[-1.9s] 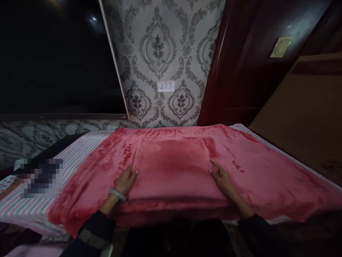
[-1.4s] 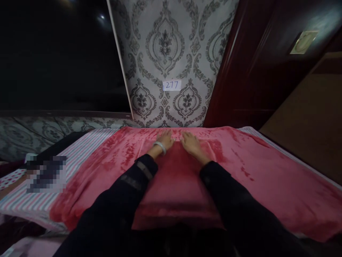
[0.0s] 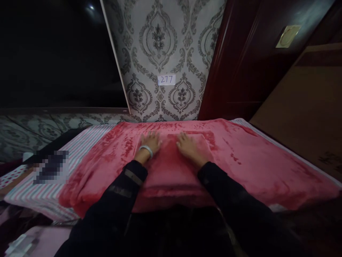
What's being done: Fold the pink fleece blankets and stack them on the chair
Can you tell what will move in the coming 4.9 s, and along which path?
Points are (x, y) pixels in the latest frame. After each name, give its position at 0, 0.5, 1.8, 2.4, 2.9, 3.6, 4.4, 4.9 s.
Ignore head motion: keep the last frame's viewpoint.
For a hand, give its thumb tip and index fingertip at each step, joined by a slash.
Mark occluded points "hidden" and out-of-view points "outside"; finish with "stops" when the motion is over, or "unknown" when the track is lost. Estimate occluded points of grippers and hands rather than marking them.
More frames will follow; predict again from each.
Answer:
left hand: (159, 143)/(157, 135) (164, 155)/(163, 146) (175, 204)/(182, 185) (157, 165)/(155, 153) (154, 166)/(152, 154) (142, 179)/(144, 168) (171, 200)/(174, 182) (157, 140)/(153, 134)
right hand: (180, 144)/(178, 136) (184, 153)/(186, 145) (177, 148)/(175, 142) (176, 167)/(173, 157) (192, 196)/(185, 181) (207, 183)/(202, 170) (179, 167)/(175, 159) (191, 138)/(192, 133)

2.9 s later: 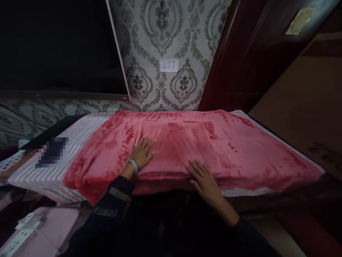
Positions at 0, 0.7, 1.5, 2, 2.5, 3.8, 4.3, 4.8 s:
folded pink fleece blanket: (174, 147) (174, 147) (174, 147) (174, 147) (174, 147) (171, 148) (184, 109) (175, 149)
left hand: (154, 152)/(153, 141) (144, 164)/(145, 154) (171, 182)/(174, 166) (157, 128)/(153, 122) (154, 129)/(150, 125) (149, 122)/(147, 128) (138, 95)/(133, 89) (128, 166)/(134, 160)
right hand: (191, 179)/(185, 165) (204, 167)/(200, 156) (178, 154)/(175, 146) (190, 126)/(191, 122) (189, 129)/(191, 126) (198, 125)/(196, 128) unknown

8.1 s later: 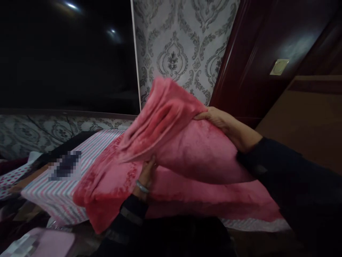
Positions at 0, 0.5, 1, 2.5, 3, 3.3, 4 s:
folded pink fleece blanket: (184, 136) (180, 179) (181, 174) (178, 162) (178, 164) (177, 163) (175, 169)
left hand: (152, 152)/(156, 150) (157, 161)/(156, 161) (159, 155)/(157, 151) (159, 157)/(154, 152) (160, 168)/(150, 156) (157, 162)/(149, 152) (171, 148)/(169, 142)
right hand: (192, 116)/(190, 119) (201, 158)/(195, 163) (202, 151)/(198, 148) (206, 166)/(203, 166) (203, 169)/(204, 167) (206, 166)/(204, 158) (177, 146)/(177, 141)

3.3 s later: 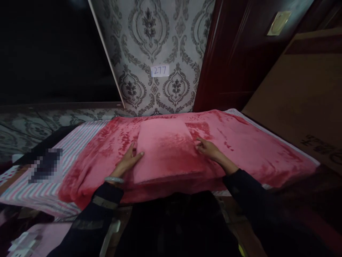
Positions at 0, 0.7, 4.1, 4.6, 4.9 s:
folded pink fleece blanket: (167, 148) (164, 154) outside hidden hidden
left hand: (143, 151)/(135, 141) (159, 134)/(157, 128) unknown
right hand: (195, 148)/(192, 140) (165, 131)/(165, 126) unknown

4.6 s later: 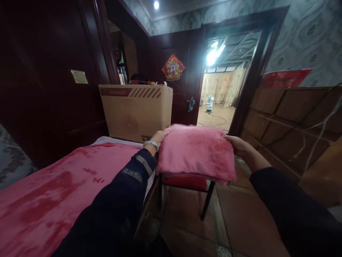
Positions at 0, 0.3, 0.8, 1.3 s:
left hand: (173, 127)/(170, 130) (174, 130)/(171, 125) (175, 131)/(172, 127) (194, 132)/(195, 131)

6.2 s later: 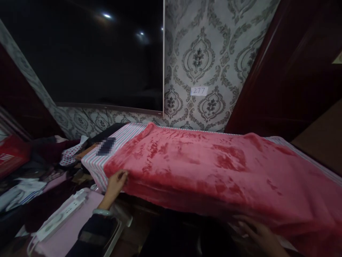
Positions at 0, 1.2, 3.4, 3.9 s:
large pink fleece blanket: (214, 173) (196, 156) (207, 154) (203, 159)
left hand: (129, 172)/(128, 174) (153, 133)/(152, 133) (192, 142)/(193, 138) (194, 140)/(193, 138)
right hand: (239, 218)/(234, 219) (208, 154)/(207, 155) (281, 161)/(275, 155) outside

